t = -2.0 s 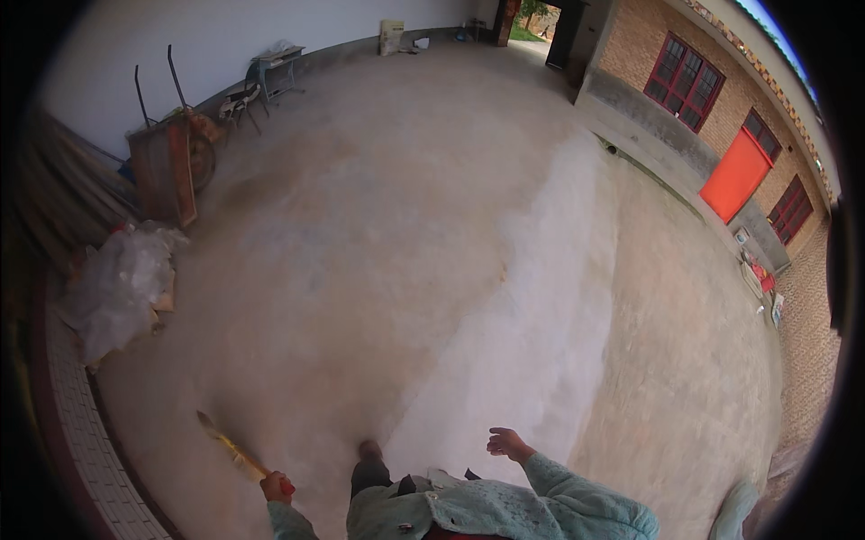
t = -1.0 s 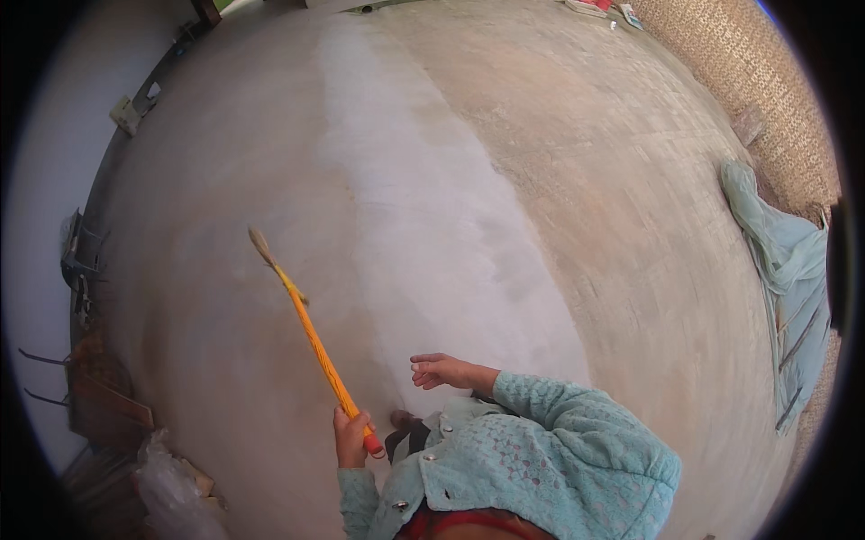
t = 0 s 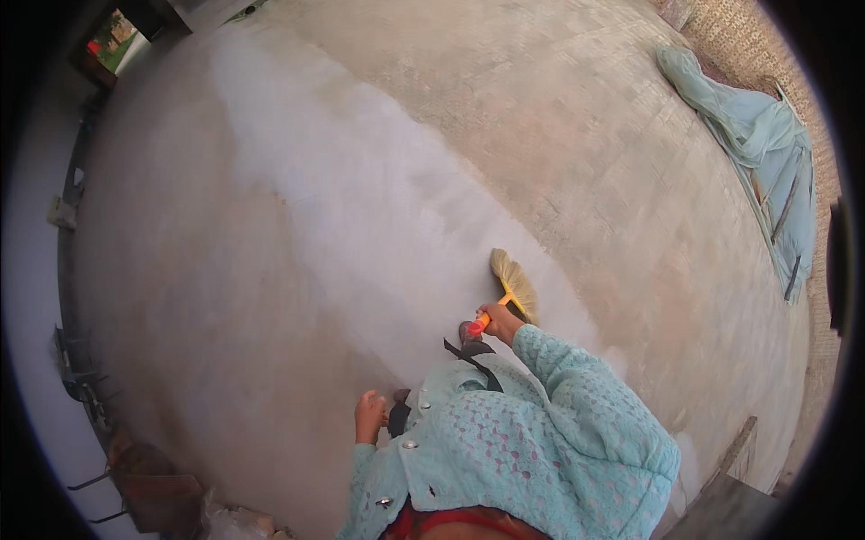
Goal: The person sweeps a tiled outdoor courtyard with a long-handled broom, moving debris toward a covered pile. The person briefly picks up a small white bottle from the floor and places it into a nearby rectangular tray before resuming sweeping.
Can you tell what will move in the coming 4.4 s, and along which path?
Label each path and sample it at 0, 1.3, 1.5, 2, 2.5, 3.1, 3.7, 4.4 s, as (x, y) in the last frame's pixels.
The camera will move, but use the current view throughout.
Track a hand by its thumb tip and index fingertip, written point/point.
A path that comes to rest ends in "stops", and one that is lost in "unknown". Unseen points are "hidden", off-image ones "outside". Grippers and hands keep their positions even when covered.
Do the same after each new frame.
broom with orange handle: (503, 301) (511, 254) (501, 228) (513, 183) (581, 183) (563, 83) (568, 81) (574, 40)
left hand: (384, 398)/(379, 391) (381, 385)/(372, 380) (376, 392)/(372, 388) (360, 292)/(360, 292) (380, 249)/(377, 251) (423, 131)/(421, 134) (442, 105)/(436, 109) (560, 41)/(564, 50)
right hand: (479, 310)/(480, 310) (517, 294)/(518, 297) (520, 262)/(519, 265) (556, 223)/(552, 224) (579, 201)/(577, 202) (591, 105)/(585, 105) (570, 91)/(568, 92) (560, 49)/(563, 51)

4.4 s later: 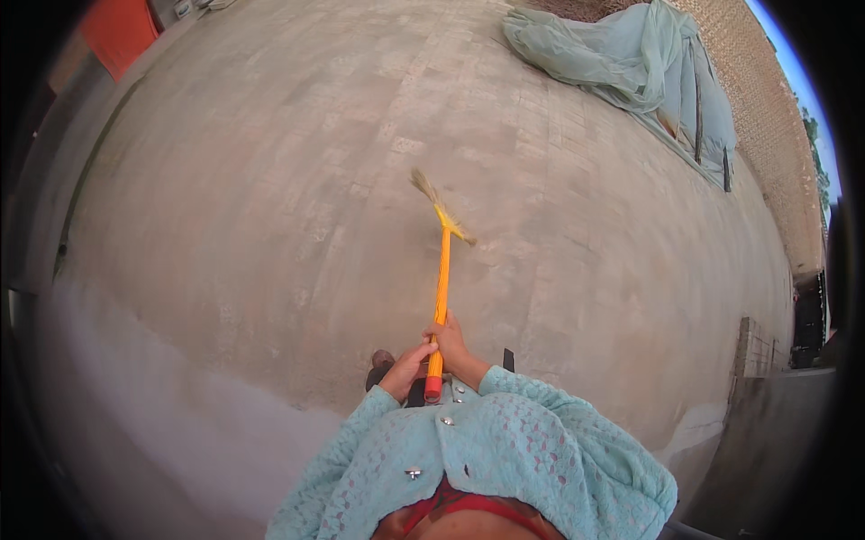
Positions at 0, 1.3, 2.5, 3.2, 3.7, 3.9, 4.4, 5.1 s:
broom with orange handle: (443, 277) (328, 234) (349, 207) (455, 149) (391, 124) (371, 101) (410, 51) (455, 18)
left hand: (429, 340)/(440, 342) (345, 330)/(338, 331) (371, 265)/(357, 256) (432, 186)/(429, 184) (404, 152)/(391, 153) (397, 125)/(382, 126) (427, 70)/(416, 72) (455, 24)/(446, 32)
right hand: (429, 326)/(434, 315) (490, 341)/(490, 335) (516, 258)/(514, 256) (535, 256)/(534, 258) (547, 199)/(545, 202) (539, 150)/(536, 152) (535, 114)/(533, 118) (547, 79)/(544, 82)

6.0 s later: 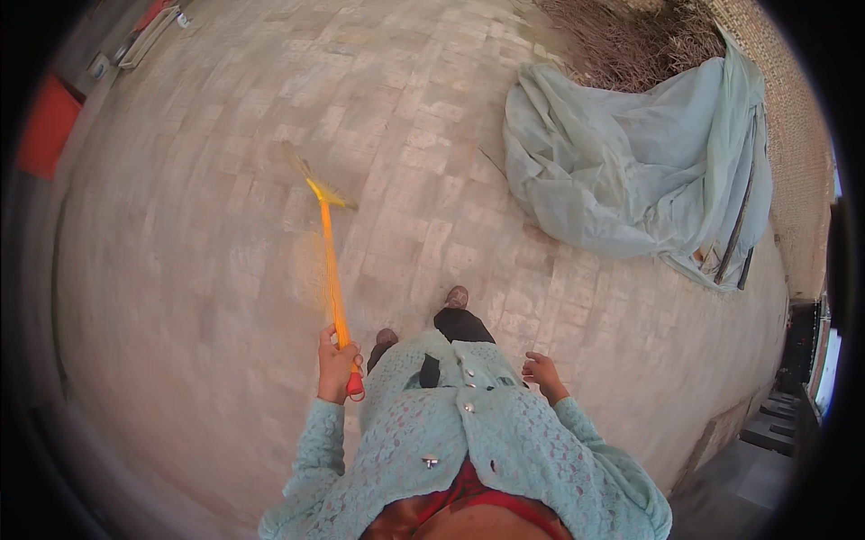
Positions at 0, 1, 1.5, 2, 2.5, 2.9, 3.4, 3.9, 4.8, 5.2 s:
broom with orange handle: (330, 263) (476, 89) (465, 42) (478, 91) (479, 40) (422, 52) (482, 62) (515, 68) (474, 26) (520, 15)
left hand: (357, 346)/(340, 327) (457, 138)/(453, 127) (446, 72)/(442, 66) (443, 76)/(446, 82) (473, 79)/(464, 70) (444, 86)/(440, 90) (413, 128)/(408, 133) (389, 131)/(382, 137) (380, 48)/(377, 53) (377, 52)/(373, 58)
right hand: (526, 363)/(525, 355) (515, 123)/(514, 129) (446, 64)/(446, 67) (454, 104)/(454, 106) (464, 64)/(466, 65) (440, 69)/(436, 71) (492, 82)/(491, 82) (505, 72)/(507, 73) (495, 37)/(495, 38) (519, 25)/(520, 26)

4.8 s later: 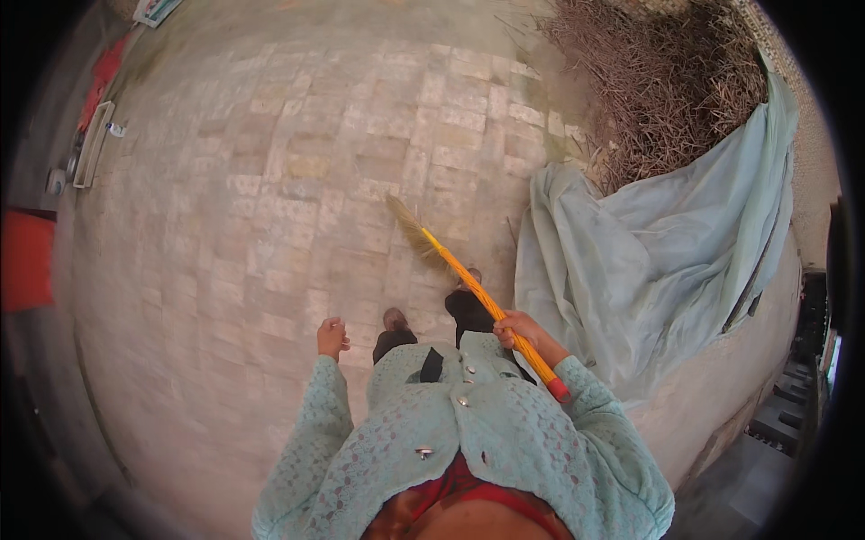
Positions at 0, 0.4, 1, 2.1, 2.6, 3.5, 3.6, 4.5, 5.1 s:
broom with orange handle: (468, 279) (542, 182) (530, 127) (581, 53) (575, 10) (626, 23) (626, 12) (579, 25) (596, 24)
left hand: (341, 326)/(340, 322) (340, 357)/(338, 356) (365, 242)/(364, 246) (436, 66)/(432, 70) (445, 28)/(444, 32) (465, 14)/(461, 17) (468, 12)/(465, 16) (457, 15)/(453, 19) (483, 2)/(478, 5)
right hand: (499, 323)/(499, 317) (540, 224)/(541, 215) (538, 151)/(539, 152) (582, 66)/(583, 67) (586, 25)/(584, 26) (617, 29)/(619, 32) (619, 22)/(619, 25) (574, 30)/(576, 31) (604, 40)/(600, 42)

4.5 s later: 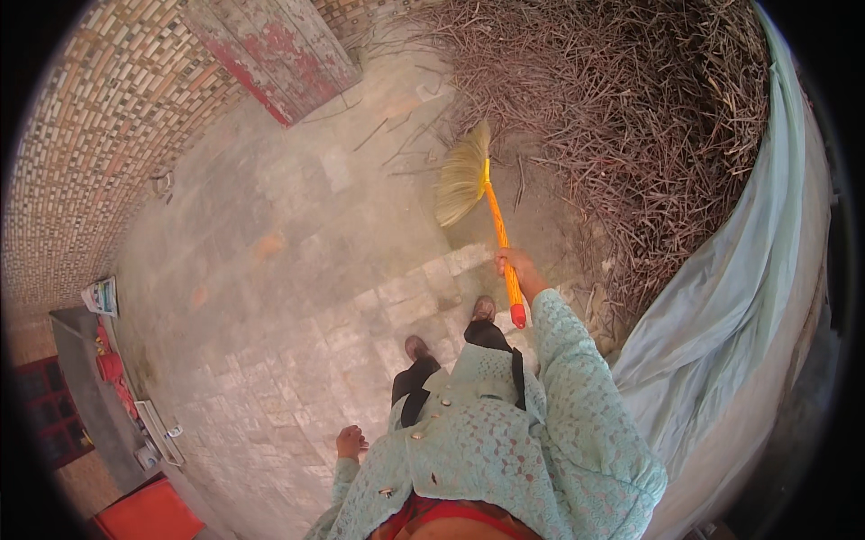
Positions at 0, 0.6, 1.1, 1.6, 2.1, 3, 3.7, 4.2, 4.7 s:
broom with orange handle: (499, 229) (527, 242) (538, 177) (423, 169) (502, 108) (417, 133) (438, 126) (477, 71) (393, 112)
left hand: (359, 430)/(358, 426) (362, 384)/(361, 380) (358, 404)/(358, 402) (321, 273)/(323, 271) (325, 327)/(326, 325) (331, 330)/(332, 331) (337, 285)/(337, 286) (346, 296)/(345, 298) (341, 278)/(341, 279)
right hand: (497, 254)/(500, 254) (550, 323)/(545, 307) (542, 238)/(545, 227) (466, 224)/(462, 214) (500, 149)/(503, 141) (425, 159)/(425, 156) (471, 168)/(469, 158) (491, 113)/(491, 101) (419, 131)/(417, 128)

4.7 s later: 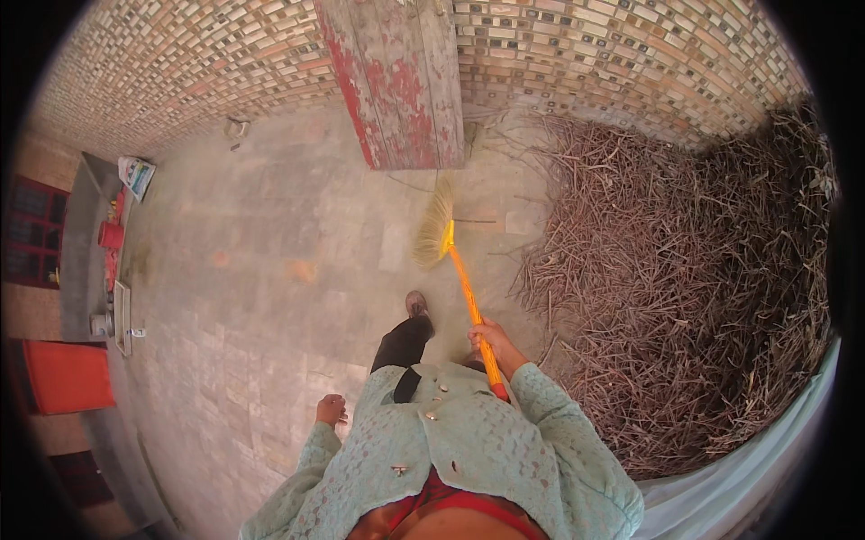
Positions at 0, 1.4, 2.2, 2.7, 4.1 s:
broom with orange handle: (466, 288) (550, 202) (397, 203) (563, 206) (567, 226)
left hand: (343, 400)/(342, 396) (358, 307)/(358, 308) (357, 315)/(357, 315) (365, 313)/(366, 314) (372, 262)/(374, 264)
right hand: (475, 328)/(476, 318) (543, 234)/(545, 235) (432, 229)/(431, 231) (560, 224)/(561, 227) (554, 276)/(560, 262)

